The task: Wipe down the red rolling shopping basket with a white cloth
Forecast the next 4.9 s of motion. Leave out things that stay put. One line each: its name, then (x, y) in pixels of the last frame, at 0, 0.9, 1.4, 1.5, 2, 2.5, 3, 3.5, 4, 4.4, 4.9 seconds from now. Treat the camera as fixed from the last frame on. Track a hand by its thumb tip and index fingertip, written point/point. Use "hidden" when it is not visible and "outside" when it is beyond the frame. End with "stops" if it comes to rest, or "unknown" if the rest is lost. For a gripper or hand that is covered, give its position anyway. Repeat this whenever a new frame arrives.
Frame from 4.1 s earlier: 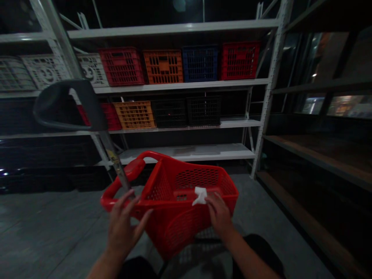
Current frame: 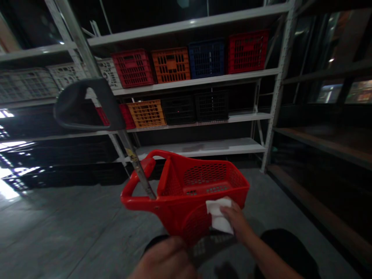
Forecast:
red rolling shopping basket: (189, 194) (194, 189) (192, 186) (192, 185) (191, 184) (192, 182) (190, 183) (191, 179) (188, 173) stops
white cloth: (220, 214) (183, 188) (162, 183) (176, 183) (162, 178) (235, 182) (164, 178) (227, 185) (223, 183) (220, 181) (204, 190)
right hand: (219, 206)/(219, 203) (191, 196)/(181, 187) (167, 192)/(162, 180) (182, 193)/(175, 182) (166, 187)/(162, 177) (239, 192)/(231, 180) (167, 184)/(163, 175) (235, 193)/(225, 184) (207, 206)/(200, 194) (225, 189)/(217, 181) (211, 202)/(203, 192)

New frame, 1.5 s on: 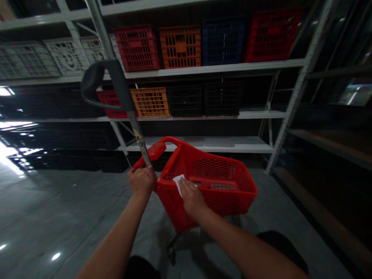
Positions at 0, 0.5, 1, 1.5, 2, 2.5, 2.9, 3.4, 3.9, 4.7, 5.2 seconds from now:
red rolling shopping basket: (195, 184) (195, 183) (195, 182) (193, 183) (194, 178) (191, 171) (192, 174) (193, 172) (193, 171) (192, 175) (187, 180)
white cloth: (179, 183) (163, 177) (244, 187) (166, 176) (235, 189) (230, 186) (227, 183) (209, 193) (193, 196) (195, 198) (212, 197)
left hand: (150, 168)/(149, 175) (151, 166)/(150, 173) (152, 163)/(152, 171) (150, 163)/(149, 170) (152, 155)/(148, 155) (199, 186)/(186, 182) (191, 189)/(180, 180) unknown
right hand: (184, 195)/(178, 181) (167, 187)/(164, 175) (248, 198)/(240, 184) (169, 183)/(165, 173) (243, 199)/(232, 188) (211, 210)/(204, 196) (231, 192)/(224, 183) (216, 206)/(207, 195) (190, 218)/(186, 203) (196, 214)/(192, 201) (221, 212)/(211, 200)

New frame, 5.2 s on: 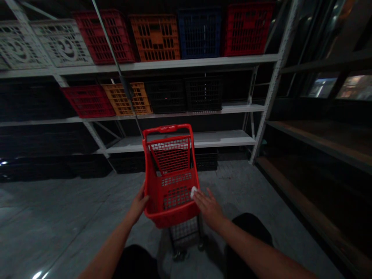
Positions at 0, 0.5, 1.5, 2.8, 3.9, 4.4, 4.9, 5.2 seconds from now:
red rolling shopping basket: (171, 178) (171, 179) (167, 182) (170, 187) (167, 185) (164, 186) (164, 181) (164, 180)
white cloth: (194, 192) (199, 192) (192, 196) (179, 203) (179, 188) (203, 150) (191, 161) (201, 154)
left hand: (150, 194)/(147, 181) (187, 200)/(180, 208) (180, 210)/(174, 219) (155, 224)/(153, 232) (156, 217)/(155, 227) (133, 219)/(132, 227) (172, 178)/(168, 182) (169, 178)/(165, 184)
right hand: (202, 206)/(192, 195) (197, 199)/(195, 198) (197, 200)/(187, 196) (176, 217)/(168, 210) (174, 195)/(169, 193) (209, 150)/(206, 150) (192, 175)/(186, 169) (208, 167)/(200, 160)

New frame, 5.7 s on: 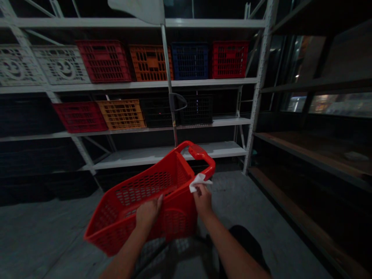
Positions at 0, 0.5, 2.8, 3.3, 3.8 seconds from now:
red rolling shopping basket: (154, 201) (154, 203) (152, 209) (151, 207) (152, 206)
white cloth: (198, 182) (199, 186) (203, 170) (198, 176) (195, 174)
left hand: (161, 198)/(156, 206) (161, 201)/(155, 210) (161, 204)/(157, 214) (153, 208)/(149, 211) (145, 207)/(143, 207)
right hand: (199, 187)/(196, 185) (199, 190)/(196, 187) (209, 171)/(208, 172) (199, 179)/(199, 180) (200, 171)/(198, 174)

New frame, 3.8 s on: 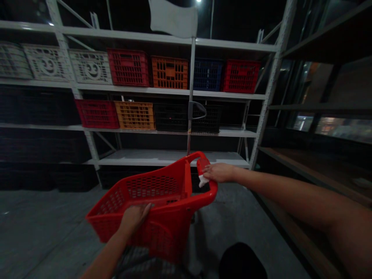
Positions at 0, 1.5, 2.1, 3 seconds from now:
red rolling shopping basket: (156, 208) (164, 199) stops
white cloth: (203, 181) (211, 168) (202, 185) (193, 172)
left hand: (150, 207)/(147, 208) (186, 208)/(179, 220) (175, 208)/(168, 222) (169, 205)/(158, 213)
right hand: (208, 178)/(205, 181) (211, 176)/(204, 169) (202, 195)/(200, 181) (192, 172)/(191, 176)

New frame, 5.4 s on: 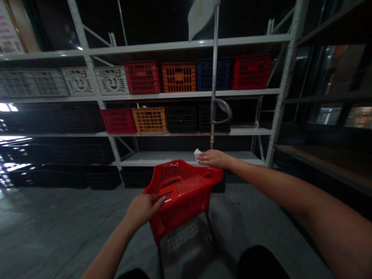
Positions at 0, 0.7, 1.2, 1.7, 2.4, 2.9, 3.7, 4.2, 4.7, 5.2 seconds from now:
red rolling shopping basket: (179, 194) (180, 194) (184, 195) (181, 198) (172, 193) (169, 194) (173, 199) (174, 201) (174, 199) (177, 197)
white cloth: hidden (217, 170) (214, 176) (213, 180) (211, 186) (206, 185) (197, 183) (191, 181) (189, 153) (187, 141)
left hand: (166, 196)/(161, 204) (170, 193)/(163, 203) (174, 195)/(168, 203) (161, 199)/(161, 200) (195, 183)/(191, 184) (190, 189)/(185, 195) (175, 200)/(172, 208) (173, 200)/(171, 208) (171, 199)/(169, 208) (170, 196)/(169, 203)

